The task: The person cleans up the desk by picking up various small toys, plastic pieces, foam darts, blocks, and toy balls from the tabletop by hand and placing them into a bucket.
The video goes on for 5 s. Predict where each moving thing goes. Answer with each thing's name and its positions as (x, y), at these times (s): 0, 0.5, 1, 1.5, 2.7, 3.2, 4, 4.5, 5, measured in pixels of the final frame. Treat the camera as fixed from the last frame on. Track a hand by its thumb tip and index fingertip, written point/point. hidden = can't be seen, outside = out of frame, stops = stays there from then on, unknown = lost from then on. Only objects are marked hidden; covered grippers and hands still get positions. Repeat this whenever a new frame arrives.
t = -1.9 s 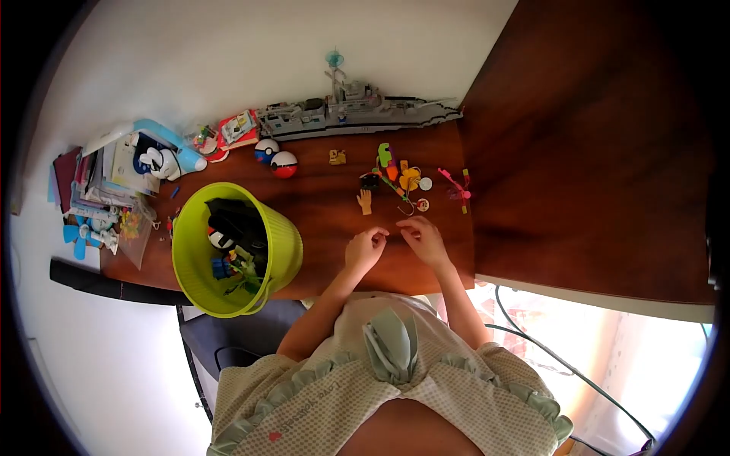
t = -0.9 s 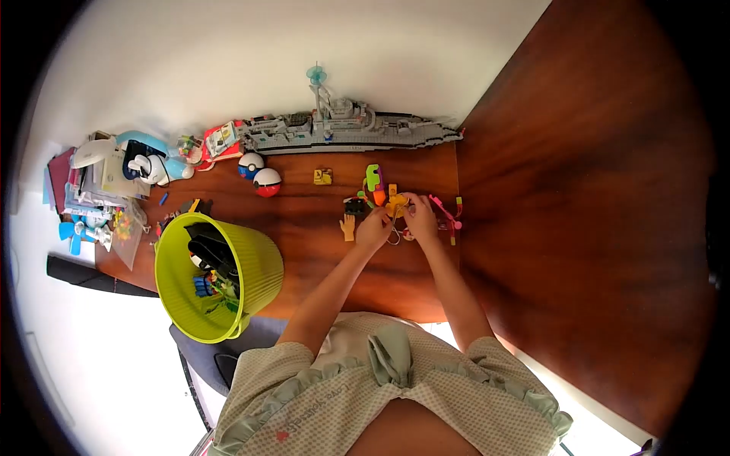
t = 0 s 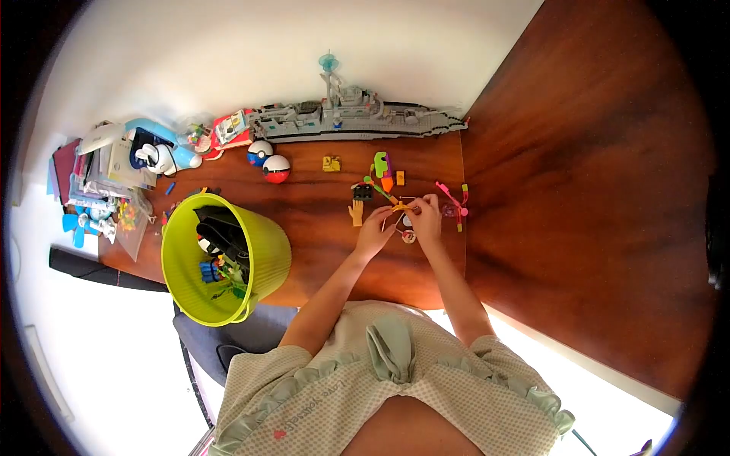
yellow plastic flower: (401, 206) (400, 212) (405, 212) (390, 219) (337, 232) (337, 237) (334, 243) (230, 255) (221, 260)
tiny tan toy hand: (356, 213) (356, 213) (356, 213) (356, 213) (356, 213) (357, 212) (328, 219) (276, 243) (237, 255)
metal hook with red patterned medallion: (408, 236) (400, 246) (393, 244) (377, 257) stops
metal hook with silver medallion: (407, 221) (406, 226) (400, 244) stops
left hand: (392, 225)/(391, 209) (385, 227)/(384, 215) (374, 240)/(378, 237) (384, 225)/(379, 214) (329, 238)/(328, 238) (326, 242)/(325, 244) (312, 259)/(311, 255) (207, 276)/(205, 273) (196, 278)/(195, 281)
right hand: (407, 208)/(413, 205) (407, 212)/(412, 212) (412, 214)/(418, 215) (398, 220)/(399, 222) (359, 227)/(364, 215) (353, 224)/(361, 212) (335, 244)/(339, 230) (290, 265)/(288, 250) (240, 263)/(231, 252)

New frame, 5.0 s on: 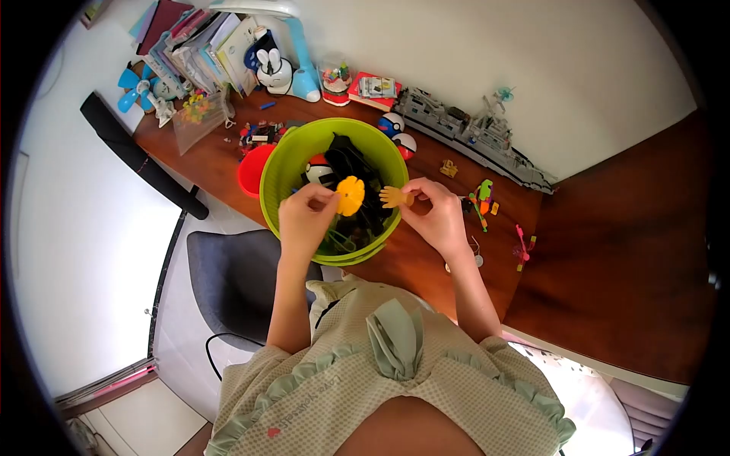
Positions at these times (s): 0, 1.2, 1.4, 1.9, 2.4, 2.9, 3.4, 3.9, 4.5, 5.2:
yellow plastic flower: (350, 195) (379, 190) stops
metal hook with red patterned medallion: (448, 268) (448, 268) (448, 268) (448, 268) (445, 264) (444, 265) (449, 258) (454, 256) (426, 236) (331, 213)
left hand: (335, 196)/(329, 199) (387, 204)/(391, 202) (423, 223)/(429, 222) (449, 270)/(445, 266) (445, 264)/(440, 256) (448, 266)/(445, 262) (456, 254)/(455, 249) (469, 254)/(467, 245) (440, 232)/(437, 226) (325, 209)/(325, 202)
right hand: (406, 205)/(409, 190) (429, 215)/(426, 208) (452, 233)/(450, 225) (476, 264)/(475, 259) (448, 271)/(453, 259) (449, 272)/(451, 260) (462, 263)/(457, 255) (483, 238)/(468, 228) (479, 217)/(470, 211) (392, 198)/(392, 192)

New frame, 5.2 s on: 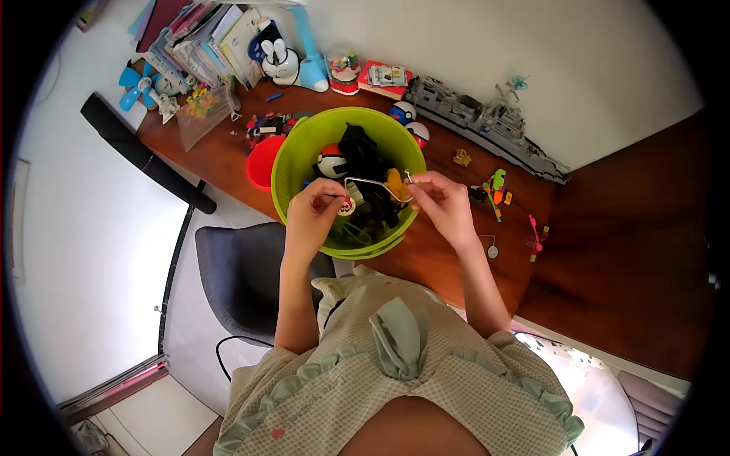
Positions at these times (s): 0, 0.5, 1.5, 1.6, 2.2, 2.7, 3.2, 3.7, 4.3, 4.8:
metal hook with red patterned medallion: (346, 205) (328, 200) (309, 183) stops
metal hook with silver medallion: (493, 252) (493, 252) (493, 252) (493, 252) (493, 252) (493, 252) (494, 251) (492, 254) (503, 257) (510, 255)
left hand: (341, 201)/(341, 194) (313, 194)/(321, 186) (389, 205)/(391, 196) (412, 216)/(416, 208) (482, 256)/(486, 253) (463, 256)/(463, 247) (466, 243)/(460, 237) (465, 238)/(460, 236) (476, 242)/(474, 241) (471, 242)/(470, 238)
right hand: (411, 189)/(411, 183) (382, 205)/(388, 202) (411, 209)/(414, 203) (426, 217)/(429, 210) (503, 255)/(503, 252) (496, 267)/(499, 260) (492, 259)/(501, 247) (488, 257)/(498, 250) (502, 251)/(497, 247) (507, 243)/(498, 242)

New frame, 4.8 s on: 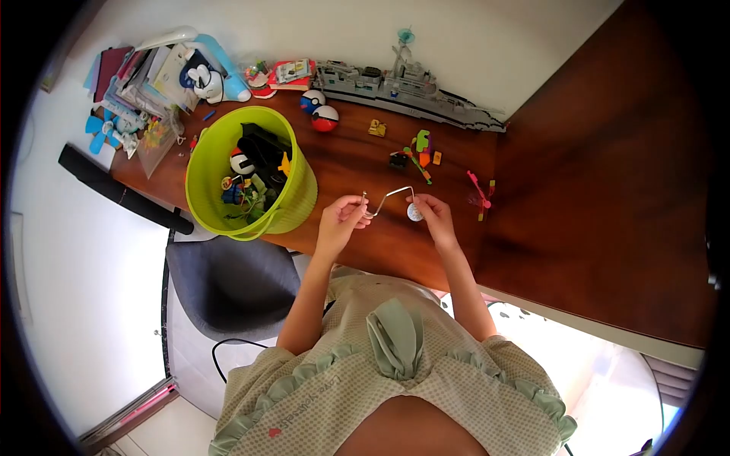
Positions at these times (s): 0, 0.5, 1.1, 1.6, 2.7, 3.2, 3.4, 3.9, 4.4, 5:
metal hook with silver medallion: (415, 211) (367, 195) (267, 186) (242, 209) (233, 214) stops
left hand: (364, 205)/(366, 201) (309, 203)/(311, 195) (215, 189)/(218, 183) (210, 189)/(211, 183) (277, 190)/(285, 183) (364, 200)/(370, 197) (382, 202)/(387, 199) (395, 185)/(399, 178) (397, 171)/(399, 161) (395, 174)/(394, 156)
right hand: (415, 200)/(407, 201) (367, 181)/(360, 179) (268, 176)/(268, 167) (253, 195)/(256, 189) (319, 199)/(320, 194) (389, 217)/(389, 215) (401, 220)/(399, 218) (421, 204)/(421, 199) (426, 185)/(429, 173) (425, 181)/(428, 176)

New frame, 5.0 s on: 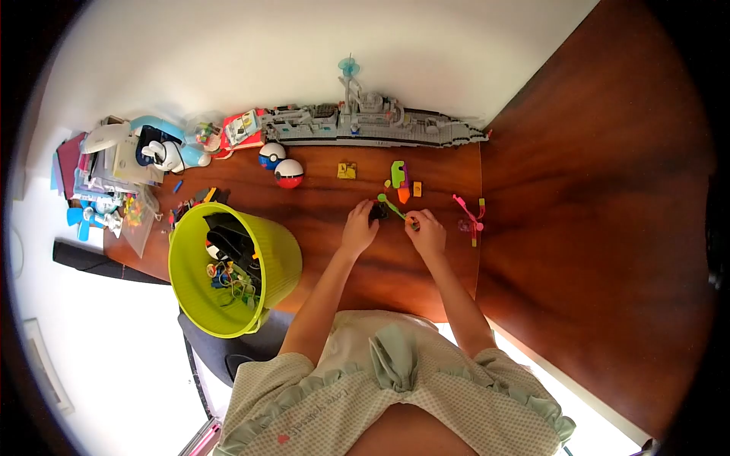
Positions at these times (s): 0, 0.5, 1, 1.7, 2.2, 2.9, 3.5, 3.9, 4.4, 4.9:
green stick toy with orange and pink parts: (397, 211) (397, 224) (356, 253) (306, 265) (257, 273) (232, 284) (244, 304) stops
left hand: (374, 221)/(370, 201) (367, 242)/(360, 219) (322, 261)/(329, 251) (248, 292)/(261, 284) (206, 301)/(206, 294) (182, 300)/(178, 292) (189, 312)/(188, 306) (246, 322)/(248, 317) (367, 304)/(372, 296) (425, 278)/(426, 265)
right hand: (408, 223)/(409, 215) (412, 239)/(413, 231) (387, 269)/(385, 262) (339, 290)/(334, 282) (265, 294)/(256, 289) (223, 291)/(215, 288) (245, 299)/(236, 297) (291, 310)/(282, 306) (365, 303)/(363, 293) (429, 276)/(428, 267)

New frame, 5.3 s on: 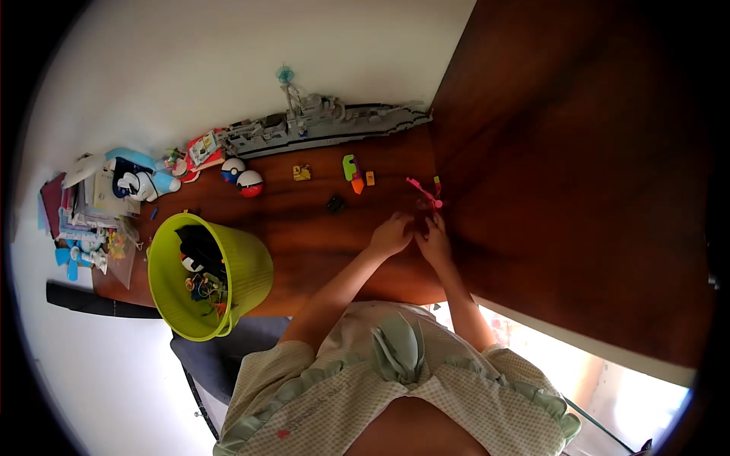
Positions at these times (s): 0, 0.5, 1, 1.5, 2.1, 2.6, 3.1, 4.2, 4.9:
pink stick toy with yellow ends: (428, 195) (428, 195) (419, 194) (403, 220) (346, 244) (260, 270) (203, 277) (171, 300) (171, 313)
left hand: (410, 232)/(411, 217) (407, 198)/(408, 176) (406, 200)/(412, 177) (400, 236)/(402, 231) (328, 269)/(340, 270) (248, 300)/(259, 300) (199, 305)/(207, 301) (165, 308)/(160, 299) (190, 317)/(186, 310)
right hand: (415, 232)/(426, 214) (417, 234)/(431, 217) (417, 222)/(421, 207) (418, 216)/(422, 197) (360, 237)/(369, 205) (272, 260)/(271, 226) (215, 269)/(206, 236) (192, 276)/(179, 264) (227, 280)/(217, 275)

